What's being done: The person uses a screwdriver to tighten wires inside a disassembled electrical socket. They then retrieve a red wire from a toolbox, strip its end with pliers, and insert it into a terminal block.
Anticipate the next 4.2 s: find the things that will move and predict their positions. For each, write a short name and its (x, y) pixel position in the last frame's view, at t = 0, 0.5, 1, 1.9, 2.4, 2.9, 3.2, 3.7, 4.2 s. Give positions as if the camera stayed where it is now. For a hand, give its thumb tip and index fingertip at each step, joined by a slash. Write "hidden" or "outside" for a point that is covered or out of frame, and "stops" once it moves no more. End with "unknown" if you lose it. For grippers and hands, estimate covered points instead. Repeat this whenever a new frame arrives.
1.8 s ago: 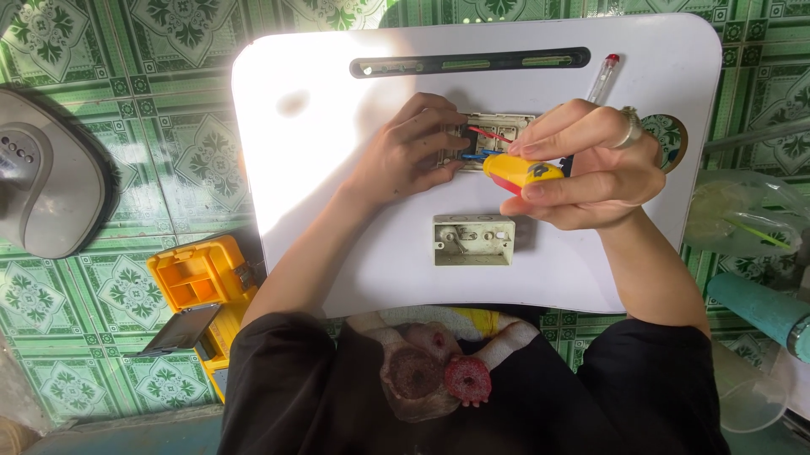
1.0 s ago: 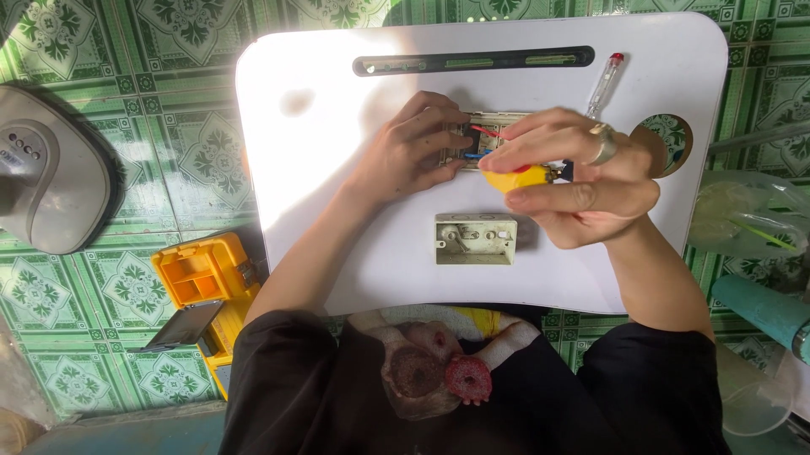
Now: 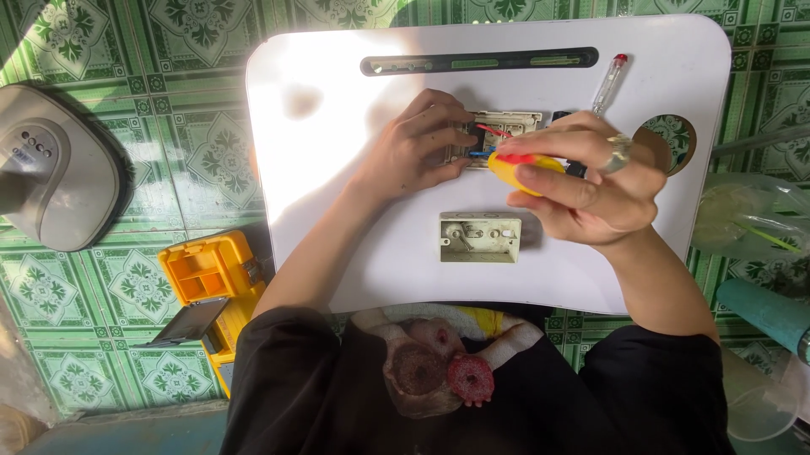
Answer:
yellow and red screwdriver: (519, 169) (513, 173) (510, 175) (521, 171) (516, 171) (553, 214) (582, 218) (608, 230) (594, 191)
beige socket faceplate with wires: (499, 138) (498, 139) (497, 139) (502, 140) (498, 140) (495, 148) (494, 153) (490, 154) (495, 158)
left hand: (466, 163)/(472, 143) (465, 164)/(473, 141) (466, 165)/(475, 142) (467, 165)/(473, 143) (465, 164)/(471, 143) (468, 163)/(469, 146) (466, 164)/(469, 145) (465, 161)/(470, 131) (471, 178)/(459, 99)
right hand: (502, 192)/(510, 176) (509, 182)/(516, 180) (532, 166)/(505, 170) (497, 180)/(513, 157) (502, 172)/(494, 163) (580, 199)/(592, 155) (640, 172)/(640, 130) (645, 181)/(652, 166) (569, 245)/(616, 218)

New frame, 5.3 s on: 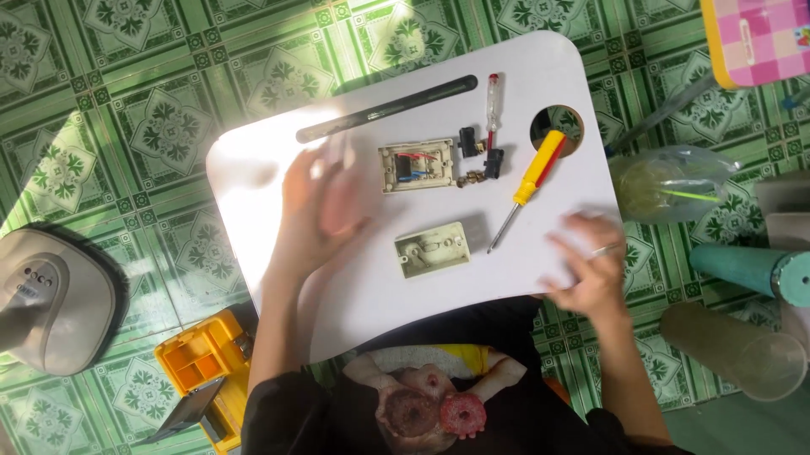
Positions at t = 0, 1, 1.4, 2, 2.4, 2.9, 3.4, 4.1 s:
white lap table: (416, 197) (401, 193) (396, 171) (423, 194) (430, 198) (423, 187) (414, 180) (421, 182)
beige socket back box: (432, 249) (432, 249) (432, 249) (432, 249) (432, 249) (432, 249) (432, 249) (439, 212)
left hand: (372, 221)/(341, 165) (234, 249)/(208, 279) (222, 247)/(202, 245) (254, 264)/(229, 255) (240, 281)/(221, 268) (242, 264)/(226, 259) (415, 270)/(389, 223) (433, 250)/(412, 197)
right hand: (532, 278)/(546, 235) (577, 143)/(571, 122) (568, 102)/(570, 92) (600, 151)/(593, 121) (612, 163)/(606, 137) (599, 156)/(595, 132) (597, 147)/(589, 146) (562, 145)/(590, 99)

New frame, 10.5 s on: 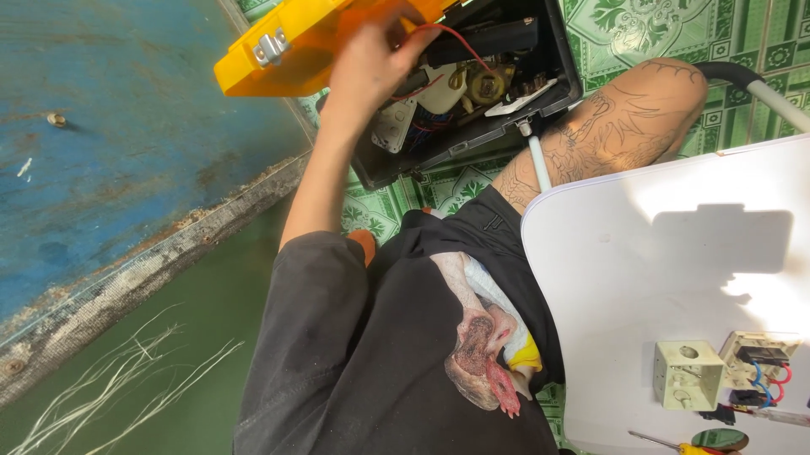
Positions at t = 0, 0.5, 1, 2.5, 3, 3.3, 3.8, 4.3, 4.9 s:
long red wire: (443, 29) (409, 89) (680, 125) (765, 308) outside outside outside outside outside
left hand: (434, 32)/(422, 26) (394, 128)/(408, 38) (718, 174)/(772, 66) outside outside outside outside outside outside

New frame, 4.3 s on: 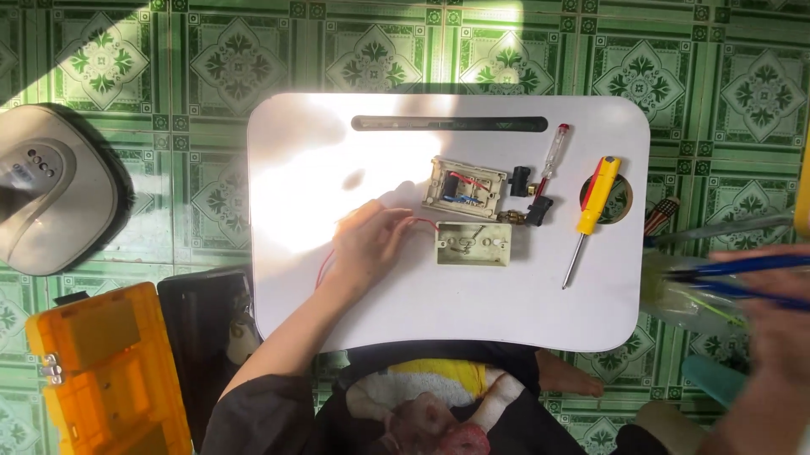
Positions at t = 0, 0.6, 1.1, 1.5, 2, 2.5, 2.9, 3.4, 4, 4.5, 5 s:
long red wire: (352, 233) (356, 234) (381, 258) (392, 263) (397, 264) stops
blue-handled cutting pliers: (734, 274) (543, 319) (551, 319) (551, 305) (531, 310) (527, 316) (512, 305) (500, 282) stops
left hand: (411, 220)/(408, 213) (406, 217)/(409, 207) (449, 243)/(459, 230) (456, 236)/(464, 225) (462, 245)/(465, 239) (460, 247)/(463, 240) (458, 252)/(466, 244) (462, 259)/(469, 251) stops
right hand: (741, 301)/(753, 278) (570, 333)/(568, 285) (592, 337)/(539, 313) (568, 330)/(567, 284) (529, 322)/(526, 318) (519, 359)/(507, 321) (507, 330)/(476, 297) (488, 295)/(473, 289) (490, 292)/(475, 280) (489, 294)/(472, 283) (489, 292)/(477, 297)

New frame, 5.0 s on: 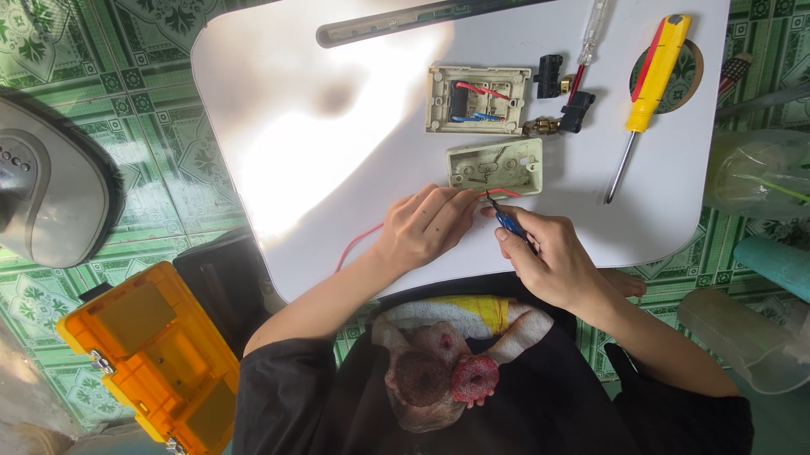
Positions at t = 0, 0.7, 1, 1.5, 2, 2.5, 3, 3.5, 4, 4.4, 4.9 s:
long red wire: (394, 220) (391, 218) (393, 217) (394, 219) (395, 220) (400, 223) (422, 230) (405, 221) (401, 224) (401, 224) (406, 229)
left hand: (469, 196)/(475, 186) (464, 195)/(469, 194) (462, 199)/(472, 194) (462, 208)/(473, 202) (463, 208)/(470, 210) (465, 205)/(471, 226) (466, 206)/(466, 236) (483, 212)/(482, 201) (464, 212)/(477, 206) (463, 212)/(471, 207) (462, 222)/(469, 225)
right hand: (502, 229)/(490, 235) (493, 227)/(487, 211) (497, 229)/(490, 216) (486, 236)/(487, 214) (487, 234)/(490, 212) (487, 236)/(490, 210) (485, 241)/(490, 194) (486, 235)/(494, 210) (490, 229)/(493, 191) (493, 232)/(494, 186) (480, 240)/(482, 179)

